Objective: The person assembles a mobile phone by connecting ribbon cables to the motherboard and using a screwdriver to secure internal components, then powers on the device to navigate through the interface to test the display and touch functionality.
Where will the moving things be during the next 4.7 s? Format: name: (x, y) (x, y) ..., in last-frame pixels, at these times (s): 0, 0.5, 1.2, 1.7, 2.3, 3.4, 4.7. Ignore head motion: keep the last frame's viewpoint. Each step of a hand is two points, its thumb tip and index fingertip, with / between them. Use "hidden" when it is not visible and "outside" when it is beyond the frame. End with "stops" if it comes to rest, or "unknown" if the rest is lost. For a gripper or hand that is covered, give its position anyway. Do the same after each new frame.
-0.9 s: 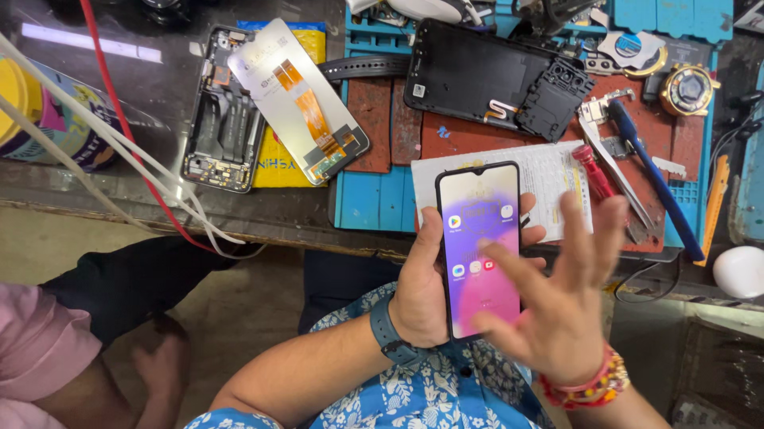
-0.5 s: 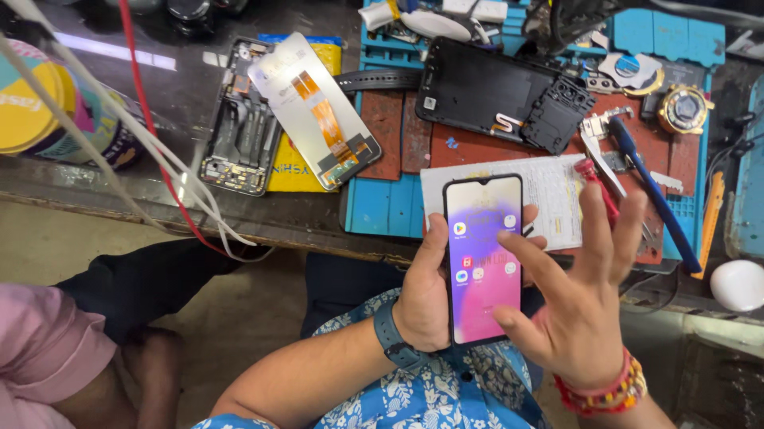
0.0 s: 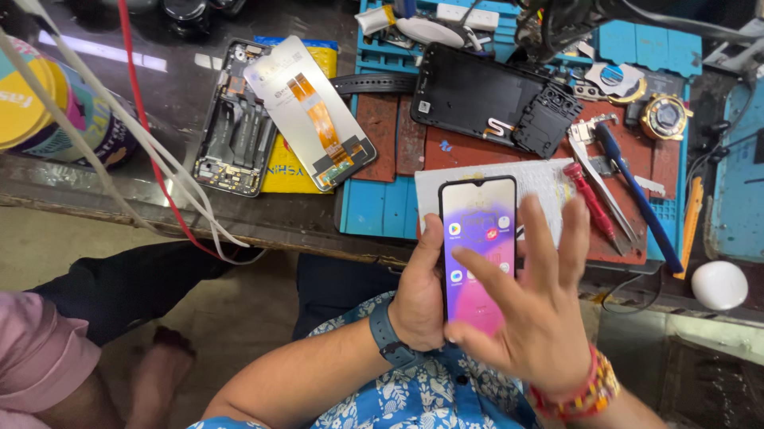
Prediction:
left hand: (425, 212)/(510, 208) (425, 212)/(503, 209) (420, 210)/(505, 203) (416, 212)/(494, 197) (416, 215)/(497, 200) stops
right hand: (448, 324)/(466, 247) (458, 271)/(485, 204) (461, 398)/(482, 327) (461, 396)/(488, 330) (458, 373)/(482, 304) (465, 382)/(490, 320) (484, 396)/(500, 336)

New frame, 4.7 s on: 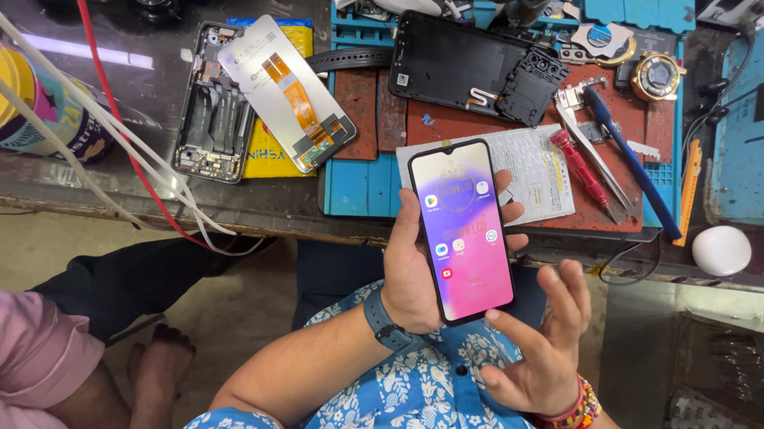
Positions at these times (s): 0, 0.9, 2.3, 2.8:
black smartphone with lit pink-purple screen: (461, 231) (464, 251) (463, 287) (465, 286)
left hand: (400, 187)/(487, 173) (409, 190)/(503, 183) (431, 192)/(526, 211) (431, 192)/(532, 215)
right hand: (479, 367)/(493, 308) (562, 319)/(559, 282) (504, 303)/(486, 300) (503, 303)/(486, 300)

